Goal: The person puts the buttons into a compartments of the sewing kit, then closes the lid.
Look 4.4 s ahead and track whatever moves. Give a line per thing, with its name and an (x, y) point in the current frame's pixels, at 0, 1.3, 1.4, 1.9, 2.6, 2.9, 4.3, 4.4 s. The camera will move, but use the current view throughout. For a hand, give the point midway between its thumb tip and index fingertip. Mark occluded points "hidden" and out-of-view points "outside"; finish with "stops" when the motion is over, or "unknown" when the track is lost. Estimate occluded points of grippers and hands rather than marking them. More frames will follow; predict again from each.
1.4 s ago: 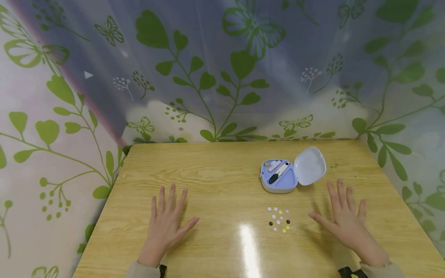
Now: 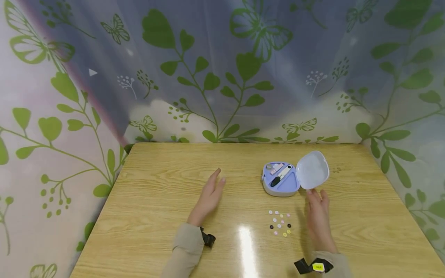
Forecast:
lavender sewing kit with hinged lid: (287, 177) (287, 177) (288, 177) (282, 176) (269, 173) (262, 174) (243, 184) (243, 184)
left hand: (222, 171) (266, 167) (266, 166) (260, 166) (247, 173) (242, 176) (231, 198) (231, 200)
right hand: (313, 187) (295, 183) (295, 182) (287, 178) (277, 171) (273, 170) (257, 178) (256, 179)

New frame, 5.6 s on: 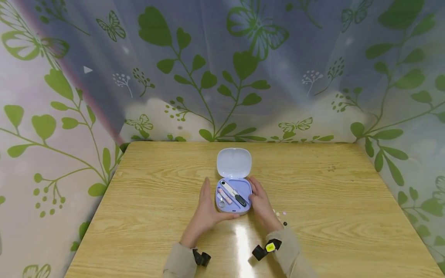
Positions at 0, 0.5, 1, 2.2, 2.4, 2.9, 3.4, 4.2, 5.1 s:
right hand: (249, 184) (249, 186) (249, 186) (265, 176) (272, 177) (278, 181) (277, 185) (266, 200) (265, 208)

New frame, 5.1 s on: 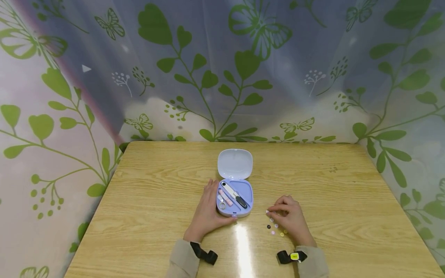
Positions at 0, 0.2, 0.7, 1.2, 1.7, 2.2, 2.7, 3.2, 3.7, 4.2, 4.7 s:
small white button: (268, 212) (268, 212) (267, 212) (267, 211) (267, 211) (267, 206) (265, 200) (258, 191) (248, 183) (239, 182) (235, 183)
right hand: (266, 209) (265, 209) (265, 208) (266, 208) (265, 208) (265, 206) (264, 199) (256, 190) (247, 183) (240, 182) (235, 182)

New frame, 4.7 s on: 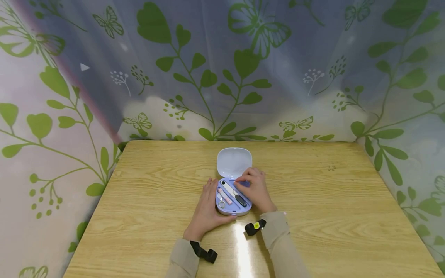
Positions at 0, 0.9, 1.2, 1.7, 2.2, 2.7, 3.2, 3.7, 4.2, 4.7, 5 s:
right hand: (235, 181) (233, 180) (233, 180) (238, 178) (248, 176) (260, 180) (269, 190) (271, 201) (271, 206) stops

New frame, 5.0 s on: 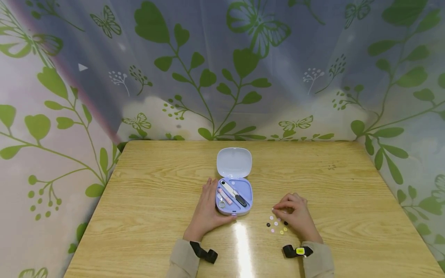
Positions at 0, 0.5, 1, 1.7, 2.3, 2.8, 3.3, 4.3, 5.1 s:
small white button: (273, 209) (273, 208) (274, 205) (273, 200) (268, 191) (259, 186) (250, 181) (239, 181) (237, 183)
right hand: (271, 207) (271, 206) (272, 204) (272, 200) (266, 190) (258, 184) (249, 179) (238, 181) (237, 182)

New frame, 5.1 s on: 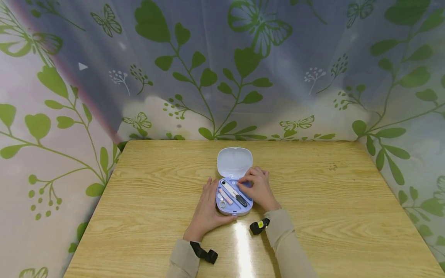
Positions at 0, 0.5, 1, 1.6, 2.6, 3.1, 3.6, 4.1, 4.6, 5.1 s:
right hand: (237, 182) (238, 181) (246, 181) (262, 184) (278, 202) (277, 209) stops

